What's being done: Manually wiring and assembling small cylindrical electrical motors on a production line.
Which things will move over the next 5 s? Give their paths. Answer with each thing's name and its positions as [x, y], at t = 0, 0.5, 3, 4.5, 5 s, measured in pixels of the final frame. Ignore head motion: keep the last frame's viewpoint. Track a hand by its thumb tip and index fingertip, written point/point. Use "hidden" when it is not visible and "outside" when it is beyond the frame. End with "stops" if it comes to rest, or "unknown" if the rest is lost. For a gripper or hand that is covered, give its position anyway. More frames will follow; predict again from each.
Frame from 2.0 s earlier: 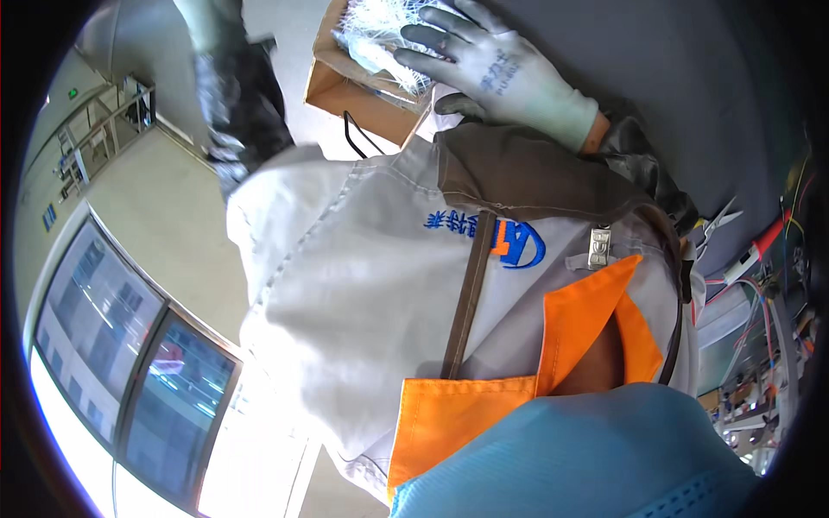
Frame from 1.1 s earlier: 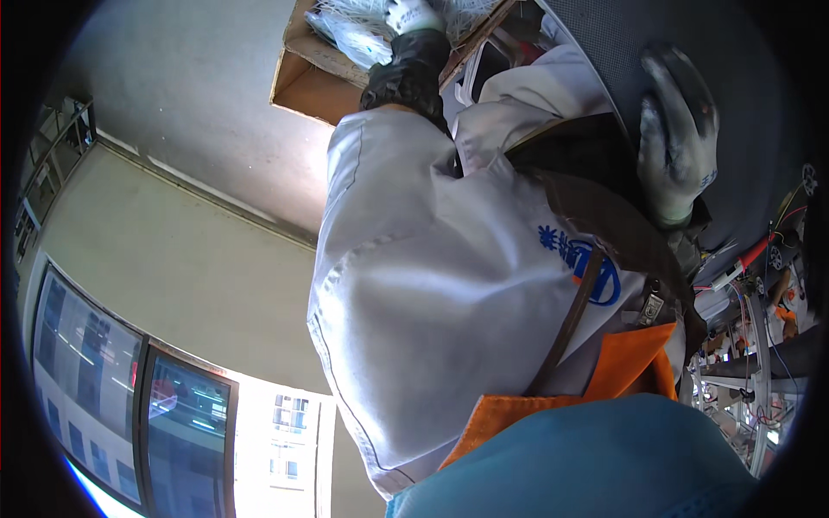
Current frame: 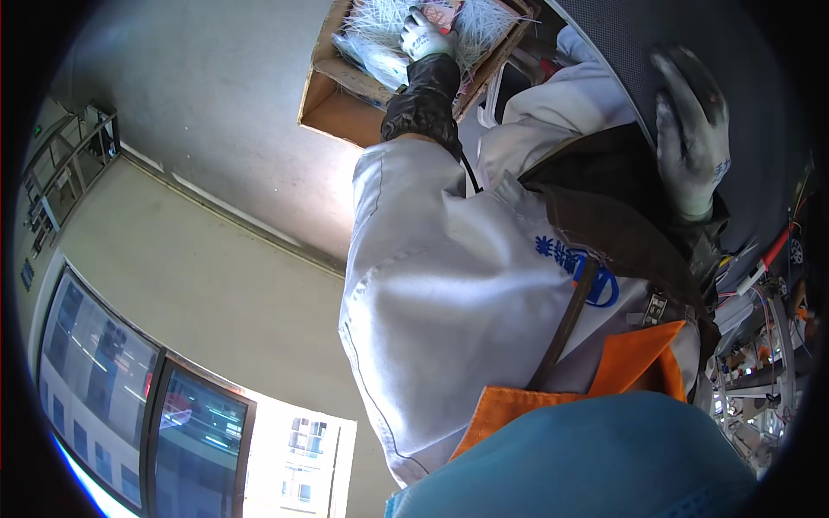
grey cylindrical motor with wires: hidden hidden [732, 144] [702, 138] [732, 179]
left hand: [454, 33]/[408, 9] [440, 37]/[404, 15] [742, 57]/[718, 39] [748, 129]/[714, 86] [774, 170]/[737, 125]
right hand: [670, 93]/[659, 54] [660, 87]/[649, 51] [740, 200]/[747, 171] [741, 290]/[739, 287] [759, 336]/[759, 325]

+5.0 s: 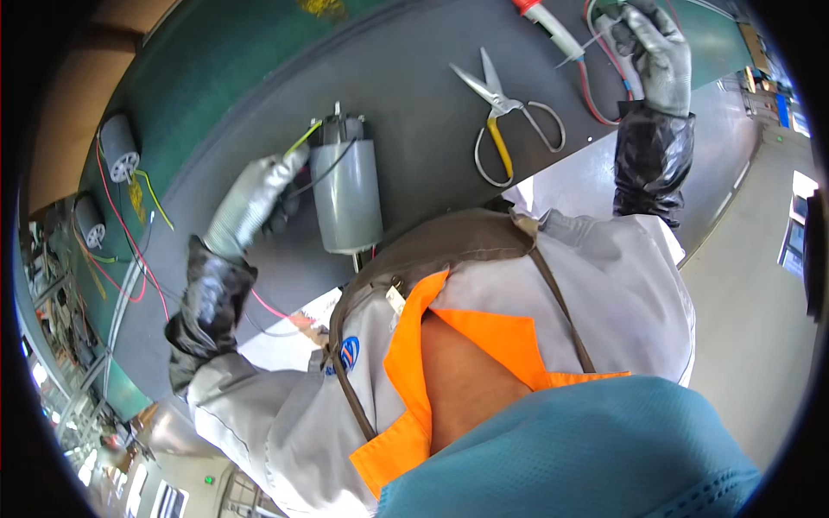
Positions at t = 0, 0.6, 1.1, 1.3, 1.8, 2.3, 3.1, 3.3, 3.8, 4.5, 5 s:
grey cylindrical motor with wires: [346, 188] [299, 239] [305, 228] [300, 216] [312, 206] [323, 199] [371, 202] [371, 186] [356, 217] [334, 270] [317, 238]
scissors with a yellow handle: [500, 106] [500, 106] [500, 106] [500, 106] hidden hidden hidden [476, 118] [528, 127] [486, 93] [486, 86]
white cable tie: [589, 41] [354, 151] [334, 146] [346, 131] [351, 106] [376, 105] [385, 106] [387, 107] [401, 114] [392, 135] [364, 119]
left hand: [304, 148]/[299, 189] [289, 160]/[300, 189] [311, 144]/[315, 140] [316, 142]/[318, 134] [344, 117]/[344, 108] [341, 133]/[330, 114] [379, 162]/[382, 131] [365, 154]/[357, 128] [364, 73]/[388, 61] [294, 204]/[311, 182] [390, 193]/[356, 149]
right hand: [631, 10]/[619, 4] [369, 155]/[354, 135] [347, 134]/[331, 118] [340, 112]/[328, 85] [350, 113]/[336, 110] [393, 59]/[401, 56] [313, 72]/[320, 86] [409, 40]/[404, 38] [545, 164]/[543, 119] [497, 105]/[494, 75] [402, 143]/[412, 151]

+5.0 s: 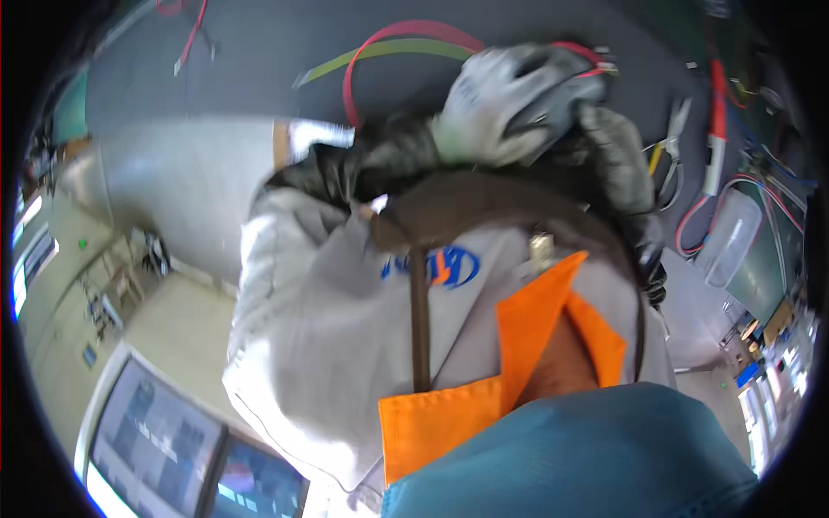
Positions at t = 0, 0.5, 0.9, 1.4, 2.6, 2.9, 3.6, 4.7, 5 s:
red and white test probe: [718, 129] [718, 129] [718, 129] [718, 129] outside outside [725, 141] stops
blue test lead with a black clip: hidden [708, 78] [670, 85] [579, 81] [586, 68] [591, 71] [598, 80] hidden hidden
left hand: [546, 125]/[573, 71] outside [378, 111]/[394, 112] [555, 38]/[566, 36] [552, 27]/[571, 44] [537, 29]/[558, 39] [562, 27]/[585, 49] [342, 148]/[342, 152] [386, 140]/[356, 154]
right hand: [594, 109]/[581, 120] [669, 93]/[665, 77] [684, 106]/[673, 92] [590, 96]/[600, 52] [678, 39]/[684, 17] outside [651, 153]/[680, 113] unknown

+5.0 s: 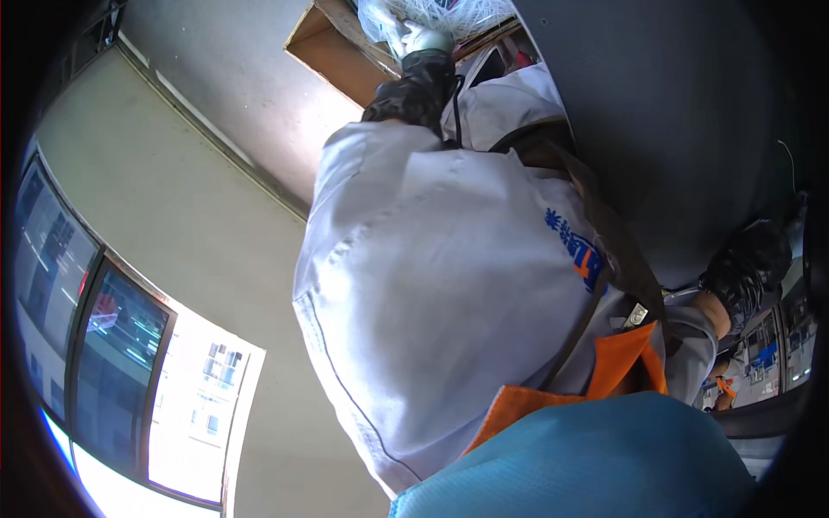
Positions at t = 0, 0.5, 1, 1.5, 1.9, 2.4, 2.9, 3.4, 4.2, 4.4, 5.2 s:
grey cylindrical motor with wires: [796, 222] [800, 216] [796, 226] [800, 216] [804, 200] [804, 199] [777, 192] [711, 269] [704, 235] [699, 232] [707, 165]
white plastic bag with a blue logo: hidden hidden hidden hidden outside [452, 19] [452, 19] [452, 19] hidden hidden hidden
left hand: [447, 34]/[401, 22] [432, 26]/[423, 19] [384, 2]/outside outside/[363, 10] outside [472, 20]/[466, 14] outside [749, 196]/[760, 192] [612, 250]/[629, 238] [722, 168]/[763, 153] [753, 100]/[703, 74]

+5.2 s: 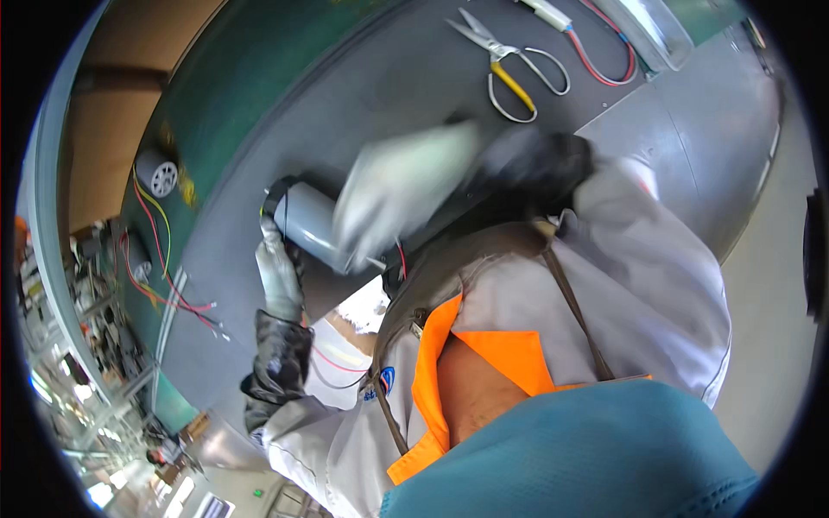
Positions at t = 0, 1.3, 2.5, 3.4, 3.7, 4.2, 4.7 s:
grey cylindrical motor with wires: [315, 223] [373, 207] [402, 199] [410, 198] [406, 196] [415, 199] [417, 192]
white cable tie: hidden [515, 47] [358, 181] [370, 121] [374, 111] [381, 123] [395, 121]
left hand: [263, 219]/[285, 244] [322, 168]/[329, 195] [328, 167]/[335, 168] [364, 140]/[365, 130] [363, 145]/[363, 136] [371, 139]/[361, 118] [384, 140]/[372, 133]
right hand: [406, 229]/[373, 235] outside [402, 174]/[384, 161] [377, 131]/[355, 118] [384, 117]/[362, 88] [390, 117]/[379, 111] [385, 79]/[390, 77]

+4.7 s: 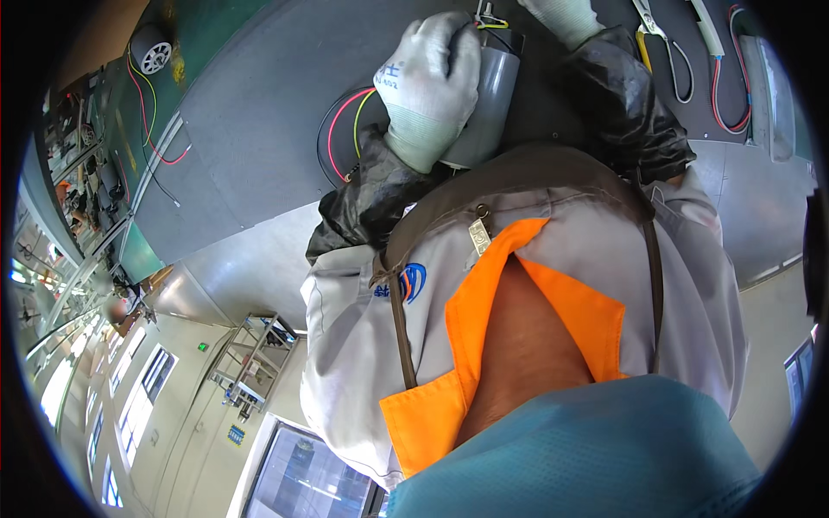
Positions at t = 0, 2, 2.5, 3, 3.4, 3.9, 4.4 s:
grey cylindrical motor with wires: [482, 101] [483, 103] [464, 104] [464, 104] [464, 104] [464, 104] hidden
scissors with a yellow handle: [648, 25] [603, 51] [617, 29] stops
blue test lead with a black clip: hidden hidden hidden hidden hidden outside [489, 100]
white cable tie: [486, 13] [496, 36] [430, 60] [430, 60] hidden hidden hidden
left hand: [477, 29]/[464, 15] outside [352, 216]/[346, 214] unknown
right hand: outside [599, 90]/[597, 39] [562, 77]/[548, 79] [523, 118]/[518, 130] outside [731, 28]/[719, 14] [490, 115]/[467, 100]

